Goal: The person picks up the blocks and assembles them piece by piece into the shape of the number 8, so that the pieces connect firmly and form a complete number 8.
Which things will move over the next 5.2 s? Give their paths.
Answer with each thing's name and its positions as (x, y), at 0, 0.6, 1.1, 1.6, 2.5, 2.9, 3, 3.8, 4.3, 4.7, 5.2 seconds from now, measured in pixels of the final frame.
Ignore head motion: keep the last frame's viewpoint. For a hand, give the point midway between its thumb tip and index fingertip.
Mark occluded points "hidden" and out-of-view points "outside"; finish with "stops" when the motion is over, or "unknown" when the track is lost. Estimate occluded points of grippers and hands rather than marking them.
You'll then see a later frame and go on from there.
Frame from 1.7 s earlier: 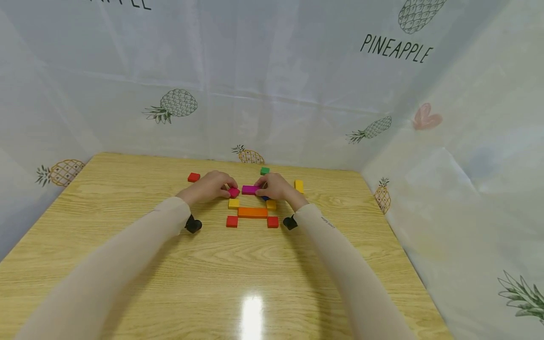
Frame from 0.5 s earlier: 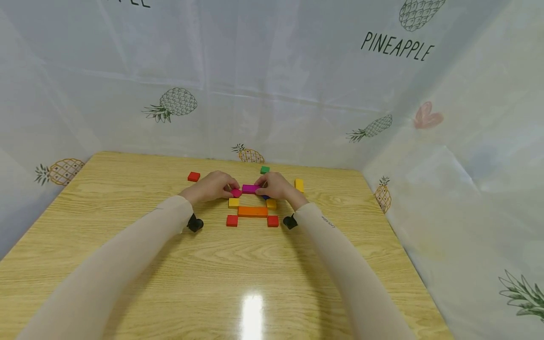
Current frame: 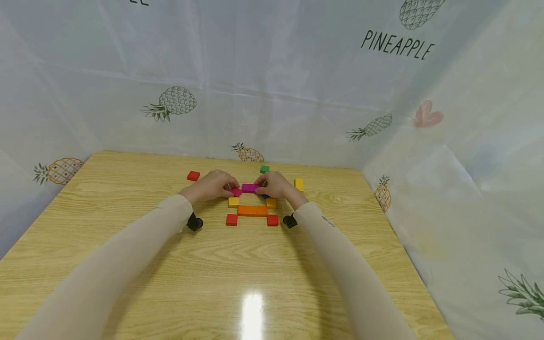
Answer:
left hand: (236, 194) (235, 193) (235, 193) (235, 193) (235, 192) (231, 189) (229, 187) (194, 175) stops

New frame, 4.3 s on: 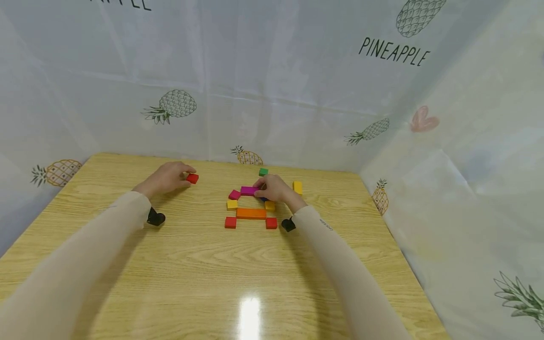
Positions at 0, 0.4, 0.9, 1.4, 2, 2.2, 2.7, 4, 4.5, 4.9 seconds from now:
small red square block: (192, 178) (193, 178) (193, 179) (197, 183) (209, 203) (214, 214) (228, 237) (233, 235) stops
left hand: (191, 179) (191, 180) (190, 180) (194, 184) (206, 208) (212, 221) (227, 242) (232, 241) stops

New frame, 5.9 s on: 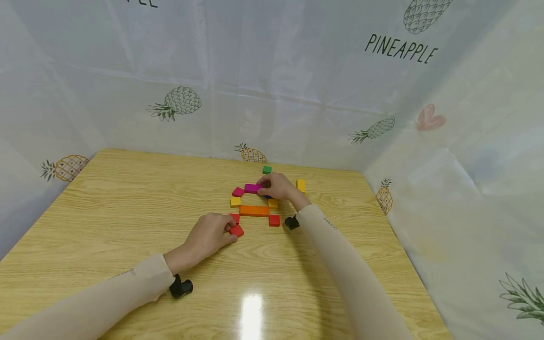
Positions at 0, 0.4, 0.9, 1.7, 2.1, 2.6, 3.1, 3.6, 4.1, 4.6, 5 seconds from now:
yellow rectangular block: (301, 186) (301, 186) (301, 185) (300, 184) (301, 185) (301, 185) (300, 184) (300, 186) (295, 189) (279, 216) (265, 234)
right hand: (257, 189) (257, 188) (275, 177) (303, 183) (302, 186) (303, 186) (304, 187) (303, 188) (297, 192) (281, 219) (267, 239)

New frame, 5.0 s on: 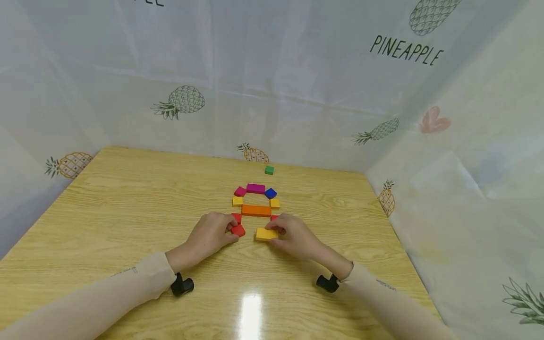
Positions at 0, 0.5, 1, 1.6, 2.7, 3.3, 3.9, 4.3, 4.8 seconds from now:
yellow rectangular block: (267, 234) (259, 239) stops
right hand: (269, 239) (260, 243) (256, 243) (256, 242) (256, 243) (259, 233) (277, 184) (278, 173) (274, 171)

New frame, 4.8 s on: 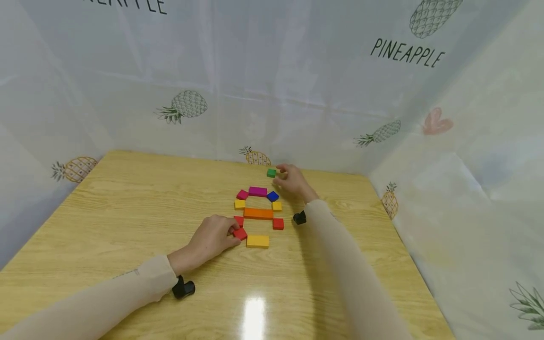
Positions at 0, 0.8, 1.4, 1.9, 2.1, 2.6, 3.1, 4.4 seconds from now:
small green square block: (271, 173) (271, 173) (272, 175) (277, 177) (278, 185) (281, 219) (280, 235) (276, 235)
right hand: (275, 174) (272, 174) (275, 176) (279, 180) (280, 189) (284, 222) (282, 241) (279, 242)

